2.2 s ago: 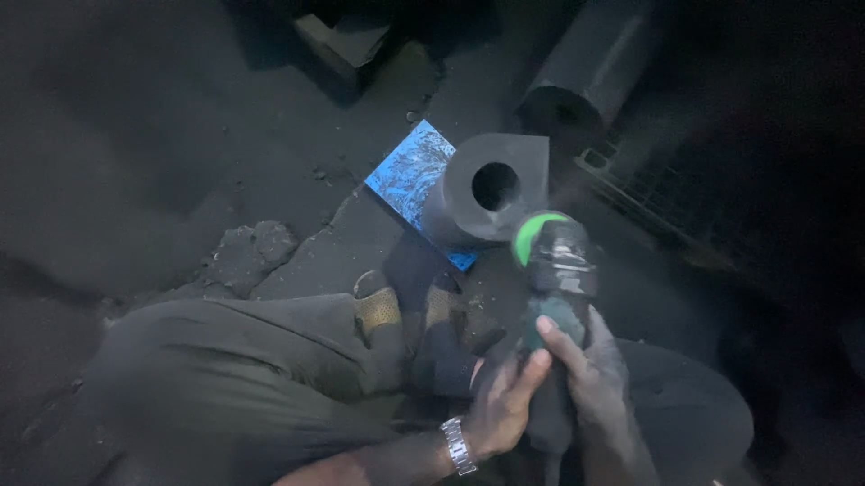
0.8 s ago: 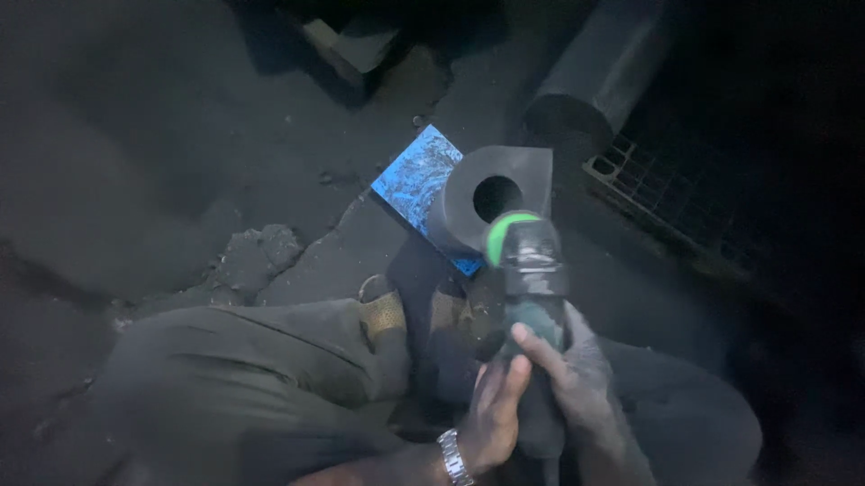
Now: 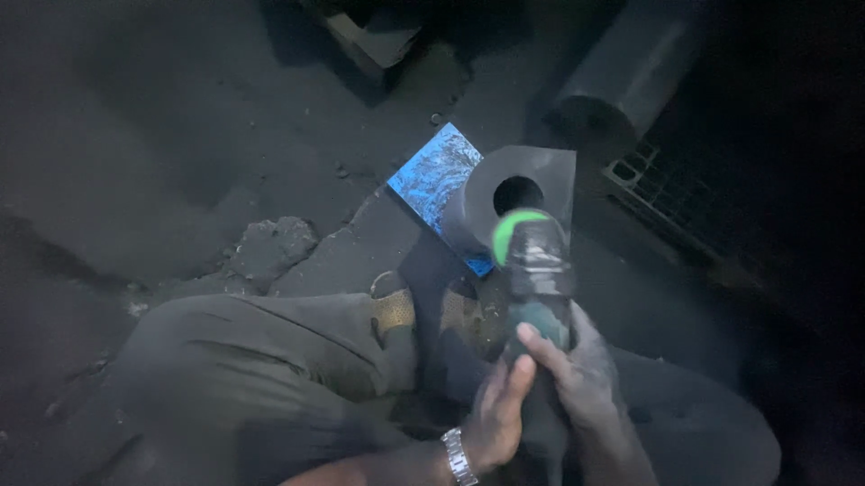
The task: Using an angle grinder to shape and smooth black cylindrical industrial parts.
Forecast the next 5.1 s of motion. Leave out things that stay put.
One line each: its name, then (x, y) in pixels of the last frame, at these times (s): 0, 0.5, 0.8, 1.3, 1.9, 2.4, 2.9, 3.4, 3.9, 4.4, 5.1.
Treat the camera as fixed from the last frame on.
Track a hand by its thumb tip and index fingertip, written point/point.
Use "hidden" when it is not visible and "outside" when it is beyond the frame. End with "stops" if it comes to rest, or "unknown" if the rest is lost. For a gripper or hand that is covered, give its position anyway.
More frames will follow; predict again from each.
angle grinder with green disc: (541, 313) (531, 305) (599, 317) (598, 314) (585, 323) (589, 319) (585, 331) (584, 318) (586, 326) (569, 319) (581, 332)
left hand: (525, 357)/(549, 342) (519, 351)/(538, 337) (580, 359)/(565, 353) (591, 350)/(584, 331) (575, 363)/(566, 341) (573, 354)/(558, 342) (571, 367)/(558, 355) (571, 360)/(564, 348) (575, 367)/(574, 347) (562, 370)/(569, 346) (568, 377)/(556, 355)
right hand: (529, 325)/(539, 305) (522, 319)/(535, 297) (585, 330)/(582, 318) (607, 319)/(591, 305) (594, 326)/(577, 311) (592, 314)/(579, 305) (588, 334)/(578, 320) (582, 330)/(573, 314) (584, 335)/(578, 321) (577, 334)/(569, 315) (583, 340)/(570, 324)

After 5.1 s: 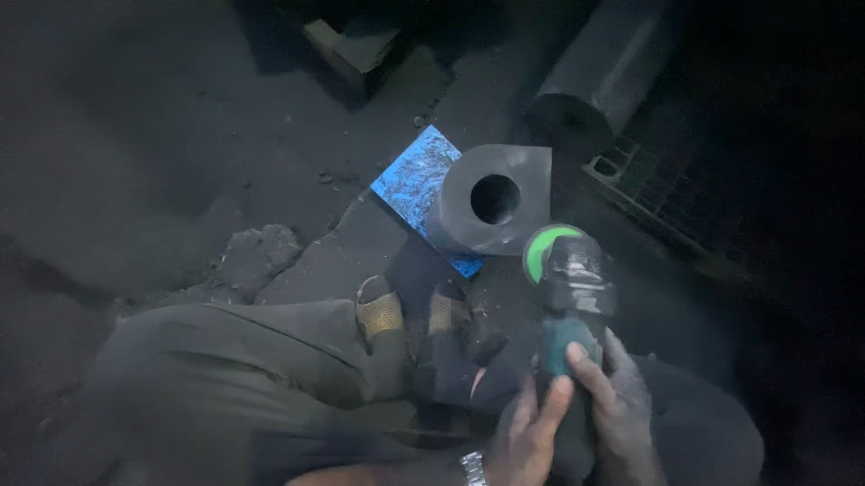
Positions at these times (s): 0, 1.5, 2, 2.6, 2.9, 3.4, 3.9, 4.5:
angle grinder with green disc: (572, 333) (598, 338) (573, 337) (559, 329) (595, 341) (567, 340) (553, 337) (547, 335)
left hand: (558, 379)/(549, 358) (585, 383)/(564, 365) (561, 385)/(553, 357) (553, 376)/(549, 350) (586, 384)/(552, 360) (558, 390)/(547, 360) (546, 385)/(538, 354) (537, 389)/(535, 354)
right hand: (571, 342)/(561, 326) (606, 347)/(591, 336) (579, 346)/(564, 333) (562, 341)/(554, 323) (604, 344)/(589, 331) (573, 352)/(565, 342) (563, 351)/(554, 332) (549, 351)/(543, 326)

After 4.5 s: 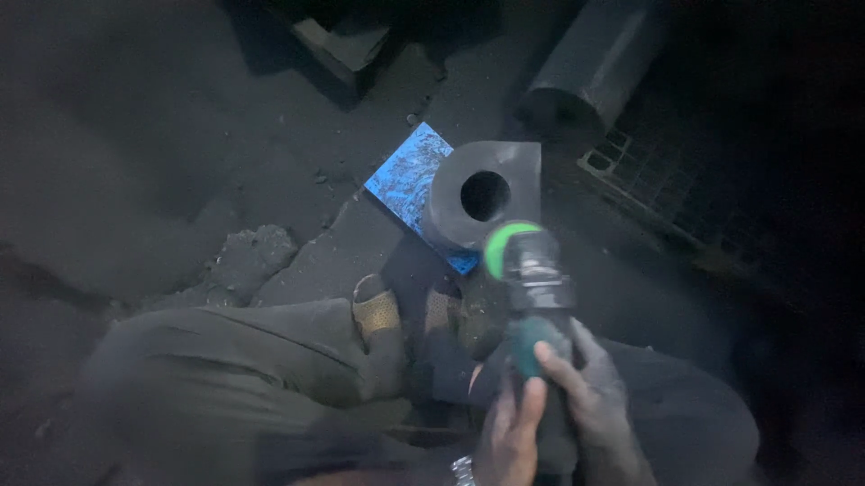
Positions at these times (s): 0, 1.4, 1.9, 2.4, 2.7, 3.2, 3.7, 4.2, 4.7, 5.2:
angle grinder with green disc: (539, 332) (550, 329) (556, 327) (546, 315) (547, 319) (527, 308) (512, 317) (635, 336) (589, 347) (556, 334)
left hand: (530, 385)/(529, 351) (537, 379)/(540, 352) (542, 373)/(540, 351) (536, 362)/(542, 343) (534, 363)/(532, 341) (519, 359)/(523, 336) (501, 374)/(508, 352) (516, 249)/(480, 188) (496, 288)/(494, 220) (548, 402)/(562, 391)
right hand: (541, 347)/(535, 323) (546, 339)/(543, 321) (557, 337)/(549, 318) (552, 322)/(549, 306) (543, 328)/(540, 308) (522, 322)/(521, 301) (529, 330)/(526, 302) (654, 348)/(613, 323) (590, 362)/(576, 333) (551, 353)/(554, 326)

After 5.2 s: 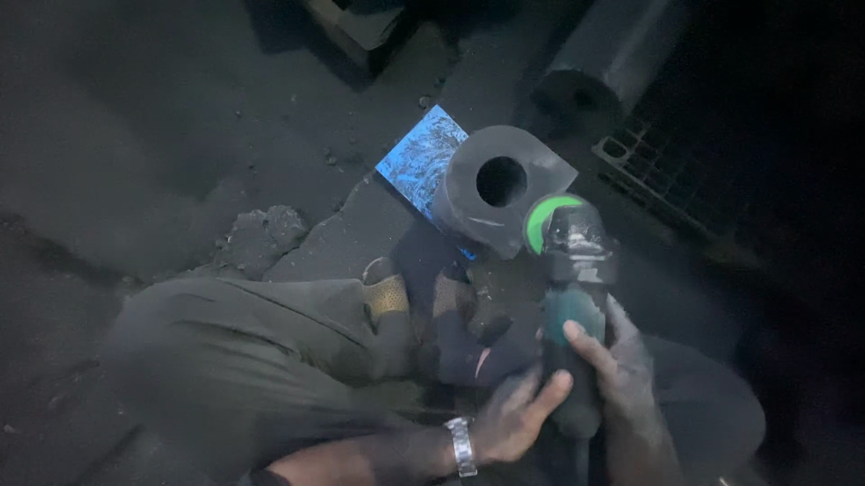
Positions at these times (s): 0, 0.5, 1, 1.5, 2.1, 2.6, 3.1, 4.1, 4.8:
angle grinder with green disc: (573, 308) (570, 312) (577, 309) (567, 308) (559, 305) (573, 317) (567, 313) (568, 309) (602, 288)
left hand: (563, 376)/(575, 366) (565, 382)/(583, 357) (565, 377)/(578, 364) (554, 376)/(569, 362) (552, 379)/(566, 362) (552, 387)/(557, 369) (540, 378)/(554, 355) (546, 377)/(559, 351) (596, 352)/(601, 346)
right hand: (567, 326)/(569, 299) (565, 329)/(572, 299) (565, 330)/(569, 299) (558, 326)/(562, 296) (555, 328)/(563, 299) (561, 329)/(565, 303) (551, 322)/(557, 304) (558, 323)/(565, 299) (602, 299)/(598, 280)

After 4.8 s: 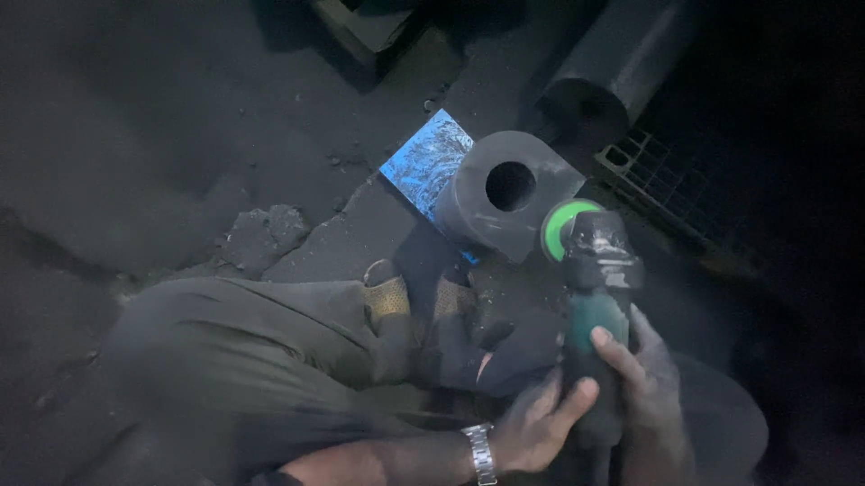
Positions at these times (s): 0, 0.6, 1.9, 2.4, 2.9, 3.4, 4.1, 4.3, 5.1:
angle grinder with green disc: (596, 315) (588, 310) (539, 291) (537, 285) (528, 276) (517, 274) (585, 320) (568, 330) (582, 333)
left hand: (590, 380)/(593, 372) (577, 380)/(586, 373) (530, 367)/(546, 354) (526, 363)/(544, 341) (523, 352)/(546, 347) (515, 350)/(548, 345) (568, 385)/(585, 374) (562, 397)/(572, 358) (571, 404)/(579, 382)
right hand: (597, 326)/(592, 306) (577, 329)/(577, 301) (532, 316)/(543, 285) (533, 311)/(538, 279) (526, 302)/(534, 272) (517, 294)/(526, 264) (578, 331)/(578, 309) (566, 342)/(573, 315) (572, 352)/(578, 321)

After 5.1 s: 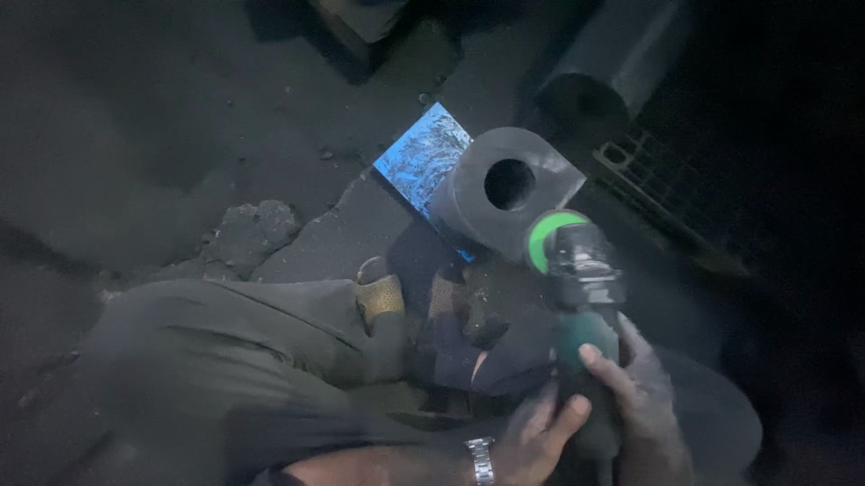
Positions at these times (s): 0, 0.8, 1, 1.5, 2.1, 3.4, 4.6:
angle grinder with green disc: (587, 331) (547, 322) (582, 336) (641, 324) (674, 333) (702, 311) (530, 255)
left hand: (577, 402)/(583, 379) (549, 399)/(552, 363) (569, 405)/(568, 388) (584, 384)/(574, 359) (598, 231)/(586, 153) unknown
right hand: (577, 350)/(582, 319) (549, 345)/(552, 309) (574, 349)/(575, 323) (634, 343)/(627, 326) (688, 348)/(657, 322) (745, 399)/(688, 356) (509, 262)/(520, 243)

